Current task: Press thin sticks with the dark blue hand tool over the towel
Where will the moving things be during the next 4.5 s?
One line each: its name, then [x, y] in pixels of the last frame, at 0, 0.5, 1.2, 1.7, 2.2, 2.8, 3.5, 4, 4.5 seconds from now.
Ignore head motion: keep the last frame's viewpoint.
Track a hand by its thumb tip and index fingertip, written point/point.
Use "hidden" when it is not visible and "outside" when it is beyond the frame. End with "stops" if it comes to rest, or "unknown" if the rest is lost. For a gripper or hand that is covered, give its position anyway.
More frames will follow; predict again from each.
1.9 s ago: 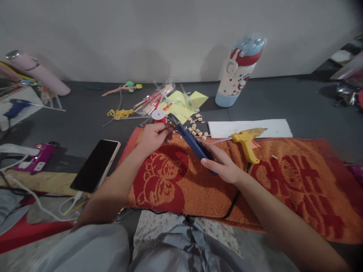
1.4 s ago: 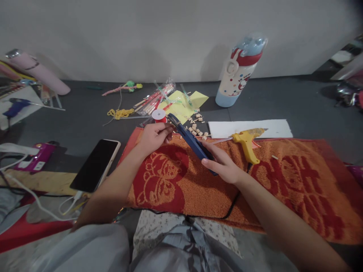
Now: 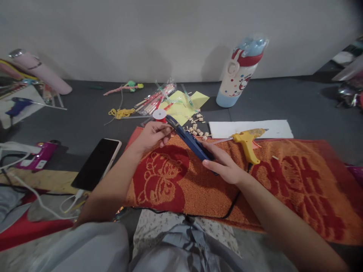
dark blue hand tool: [192, 143] [191, 142] [191, 141] [190, 142] [191, 142] [188, 141] [186, 140] [185, 139] hidden
left hand: [175, 129]/[167, 139] [177, 129]/[170, 137] [177, 128]/[170, 138] [172, 129]/[171, 137] [172, 132]/[172, 136] [167, 131]/[168, 136] [163, 126]/[167, 130] [161, 128]/[164, 133] [164, 127]/[167, 130]
right hand: [201, 162]/[194, 143] [200, 159]/[194, 144] [199, 158]/[193, 144] [198, 156]/[192, 147] [198, 155]/[193, 147] [193, 153]/[190, 145] unknown

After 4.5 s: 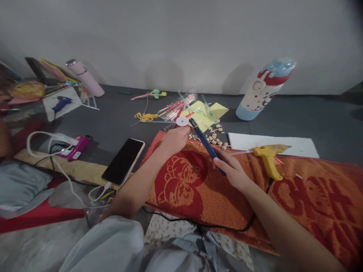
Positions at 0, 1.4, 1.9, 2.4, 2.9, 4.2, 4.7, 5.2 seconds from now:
thin wooden stick: [192, 128] [200, 121] [199, 121] [197, 122] [197, 122] [188, 124] stops
left hand: [188, 133]/[189, 136] [221, 151]/[210, 147] [220, 151]/[210, 148] [222, 153]/[209, 147] [222, 152]/[210, 147] [189, 126]/[190, 130] [194, 130]/[196, 129] [195, 129]/[192, 133]

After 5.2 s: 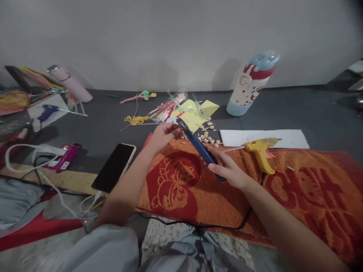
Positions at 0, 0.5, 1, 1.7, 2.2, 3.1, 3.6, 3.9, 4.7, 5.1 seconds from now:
dark blue hand tool: [200, 147] [198, 146] [198, 144] [197, 143] [197, 143] [198, 144] [198, 144] [199, 142] [196, 141] [196, 141]
thin wooden stick: [178, 128] [177, 128] [177, 127] [178, 127] [178, 127] [180, 128] [179, 128] [181, 127] [185, 124] [185, 124]
left hand: [184, 130]/[182, 134] [176, 131]/[179, 136] [178, 131]/[179, 132] [178, 132]/[178, 132] [177, 132]/[178, 132] [178, 131]/[177, 135] [183, 132]/[178, 136] [181, 129]/[177, 132] [209, 148]/[201, 148] [209, 147]/[201, 148]
right hand: [208, 165]/[200, 146] [203, 165]/[201, 143] [205, 163]/[202, 143] [205, 161]/[201, 143] [206, 160]/[201, 143] [206, 159]/[201, 143] [207, 160]/[200, 144] [207, 157]/[201, 144] [202, 155]/[193, 144] [202, 156]/[193, 146]

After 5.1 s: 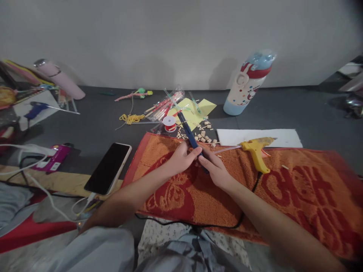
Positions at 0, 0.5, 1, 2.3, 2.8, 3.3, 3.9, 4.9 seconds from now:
dark blue hand tool: [193, 141] [193, 140] [192, 139] [193, 141] [193, 141] [201, 139] [198, 148] [197, 150]
thin wooden stick: [181, 123] [182, 124] [182, 124] [182, 124] [182, 124] [186, 121] [175, 130] [172, 131]
left hand: [206, 147]/[198, 148] [206, 146]/[197, 147] [205, 145]/[197, 148] [205, 144]/[197, 150] [205, 143]/[197, 150] [185, 134]/[181, 142] [183, 134]/[183, 129] [183, 136]/[179, 133]
right hand: [199, 156]/[190, 146] [197, 155]/[190, 148] [197, 153]/[189, 149] [197, 153]/[188, 150] [198, 153]/[188, 151] [205, 154]/[202, 139] [207, 164]/[199, 145] [205, 168]/[198, 148]

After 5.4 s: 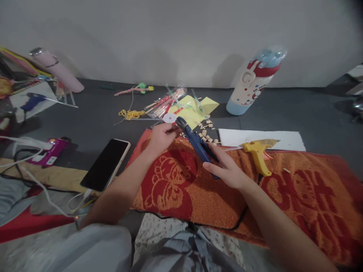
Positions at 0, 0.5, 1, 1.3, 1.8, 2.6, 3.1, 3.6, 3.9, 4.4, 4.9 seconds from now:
dark blue hand tool: [198, 146] [198, 146] [197, 144] [196, 143] [196, 143] [196, 144] [196, 143] [196, 137] [194, 138] stops
thin wooden stick: [176, 128] [175, 127] [175, 126] [175, 126] [175, 127] [174, 128] [175, 128] [184, 118] [182, 120] stops
left hand: [181, 130]/[179, 134] [183, 131]/[178, 137] [177, 131]/[179, 131] [176, 130]/[179, 130] [177, 130]/[179, 130] [179, 131]/[173, 139] [182, 130]/[175, 138] [204, 146]/[198, 145] [207, 148]/[198, 147] stops
right hand: [202, 163]/[200, 143] [205, 165]/[201, 143] [206, 162]/[200, 143] [205, 160]/[199, 143] [206, 158]/[200, 143] [206, 159]/[199, 144] [206, 157]/[198, 144] [204, 154]/[196, 142] [199, 154]/[191, 142] [198, 153]/[190, 145] [198, 153]/[190, 148]

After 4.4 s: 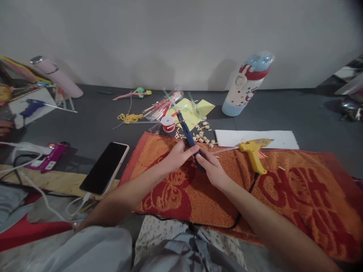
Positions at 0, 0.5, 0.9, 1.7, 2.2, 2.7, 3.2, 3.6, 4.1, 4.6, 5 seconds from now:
dark blue hand tool: [191, 140] [190, 140] [196, 138] [195, 148] [196, 148] [195, 146] stops
thin wooden stick: [179, 122] [179, 123] [183, 120] [172, 128] [173, 128] [174, 128] [172, 127] [173, 127] stops
left hand: [204, 146]/[196, 150] [204, 146]/[196, 150] [190, 138]/[186, 140] [178, 132]/[178, 130] [179, 131]/[176, 132] [182, 130]/[176, 133] [180, 131]/[175, 132] [179, 132]/[175, 131] [177, 133]/[175, 132] [178, 132]/[176, 133] [181, 130]/[176, 134]
right hand: [195, 154]/[188, 146] [195, 154]/[188, 149] [201, 151]/[193, 147] [202, 165]/[194, 148] [203, 165]/[195, 146] [202, 163]/[198, 144] stops

